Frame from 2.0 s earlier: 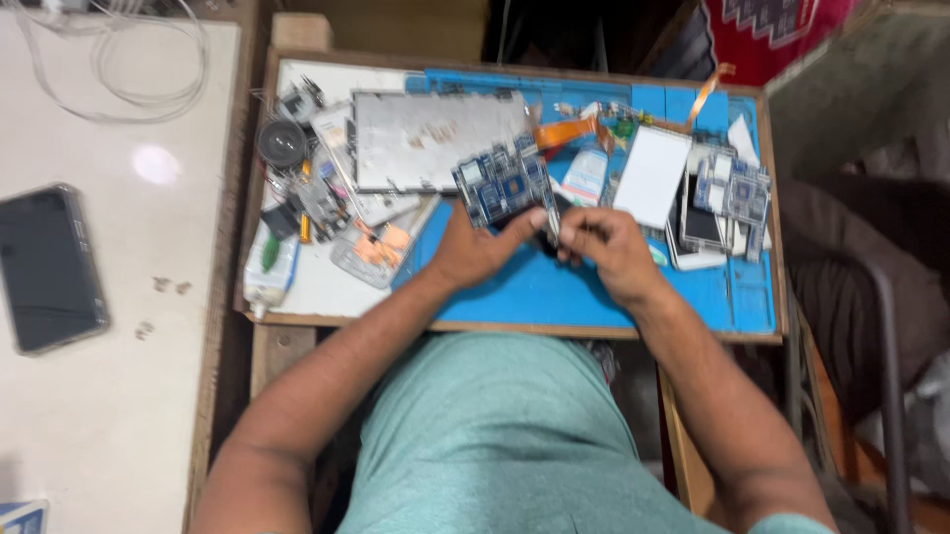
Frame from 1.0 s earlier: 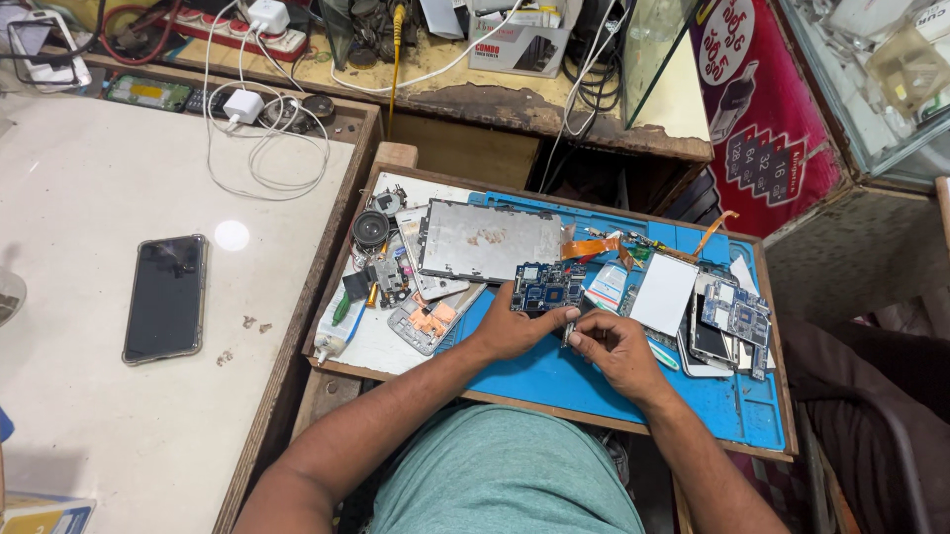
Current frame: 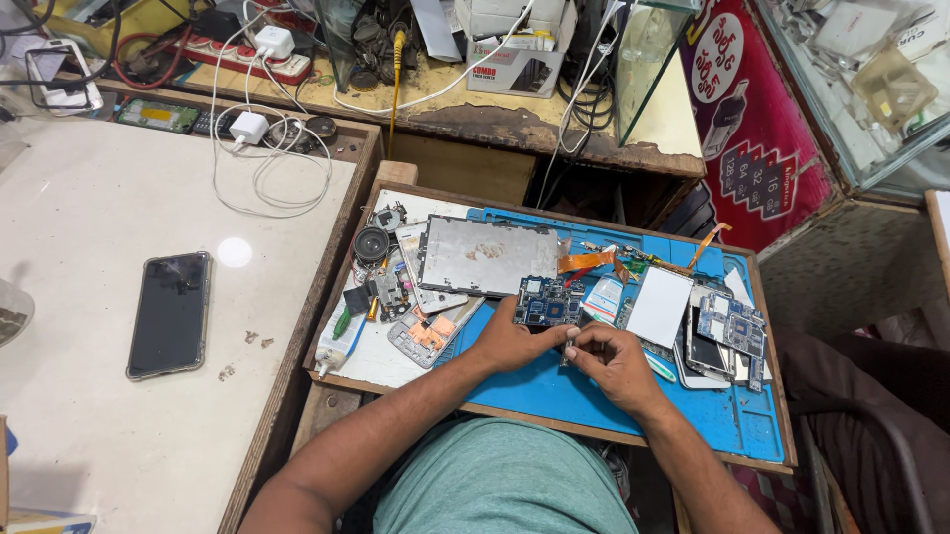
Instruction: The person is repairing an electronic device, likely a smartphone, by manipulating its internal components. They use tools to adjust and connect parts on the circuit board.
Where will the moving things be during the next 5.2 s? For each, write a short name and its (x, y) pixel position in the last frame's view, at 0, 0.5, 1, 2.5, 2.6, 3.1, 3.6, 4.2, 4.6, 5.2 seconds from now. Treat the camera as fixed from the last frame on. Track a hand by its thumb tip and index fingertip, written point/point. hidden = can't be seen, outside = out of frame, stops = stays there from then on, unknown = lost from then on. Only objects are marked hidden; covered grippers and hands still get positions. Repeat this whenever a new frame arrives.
blue phone circuit board: (551, 304) (553, 307) (552, 309) (552, 309) (552, 310) (554, 310) (553, 307) (539, 289) (549, 311) (557, 300)
small thin metal tool: hidden hidden hidden hidden hidden hidden hidden (584, 336) (669, 299) (593, 341)
left hand: (572, 334)/(568, 320) (570, 326)/(566, 317) (570, 329)/(567, 322) (568, 330)/(565, 319) (568, 331)/(566, 320) (568, 330)/(566, 319) (567, 327)/(565, 319) (555, 304)/(549, 299) (567, 325)/(562, 309) (567, 318)/(563, 312)
right hand: (569, 353)/(568, 353) (564, 357)/(568, 359) (564, 358)/(571, 358) (566, 353)/(568, 361) (566, 353)/(568, 360) (565, 354)/(567, 361) (567, 352)/(568, 358) (581, 344)/(582, 350) (697, 286)/(672, 307) (599, 349)/(598, 336)

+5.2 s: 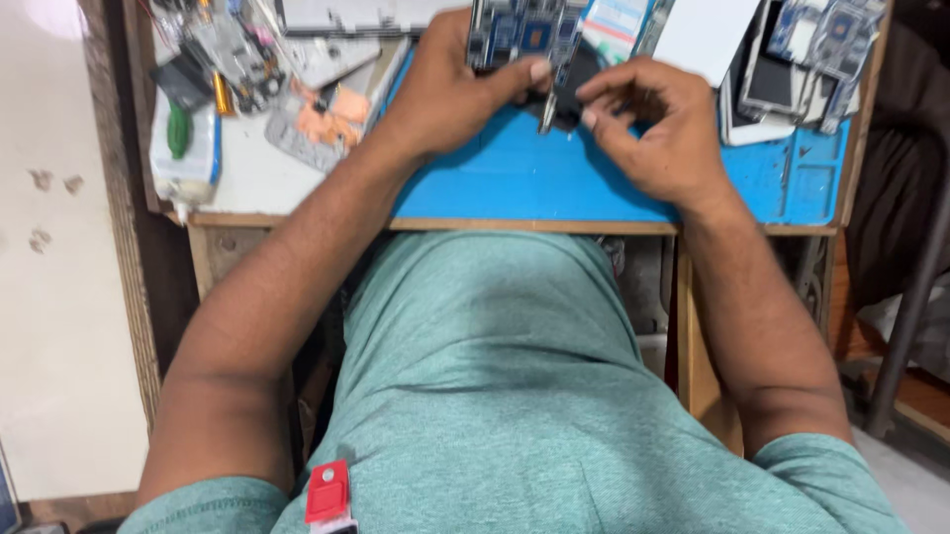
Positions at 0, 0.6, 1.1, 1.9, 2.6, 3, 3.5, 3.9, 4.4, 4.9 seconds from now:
blue phone circuit board: (524, 33) (525, 37) (521, 27) (511, 30) (512, 31) (510, 29) (512, 35) (513, 17) stops
small thin metal tool: (582, 101) (557, 112) (565, 106) (545, 117) (545, 119) (543, 123) (549, 125) (555, 91) (552, 102) (554, 106)
left hand: (541, 66)/(534, 56) (541, 71)/(533, 57) (533, 72)/(528, 62) (519, 71)/(518, 61) (525, 75)/(524, 70) (524, 70)/(522, 61) (523, 74)/(523, 68) (528, 70)/(525, 57) (533, 57)/(527, 51) (529, 59)/(528, 50)
right hand: (590, 113)/(591, 92) (584, 119)/(574, 112) (588, 113)/(579, 102) (563, 125)/(558, 115) (562, 126)/(554, 114) (564, 127)/(557, 118) (570, 124)/(558, 115) (580, 96)/(565, 83) (580, 107)/(565, 98) (581, 109)/(565, 99)

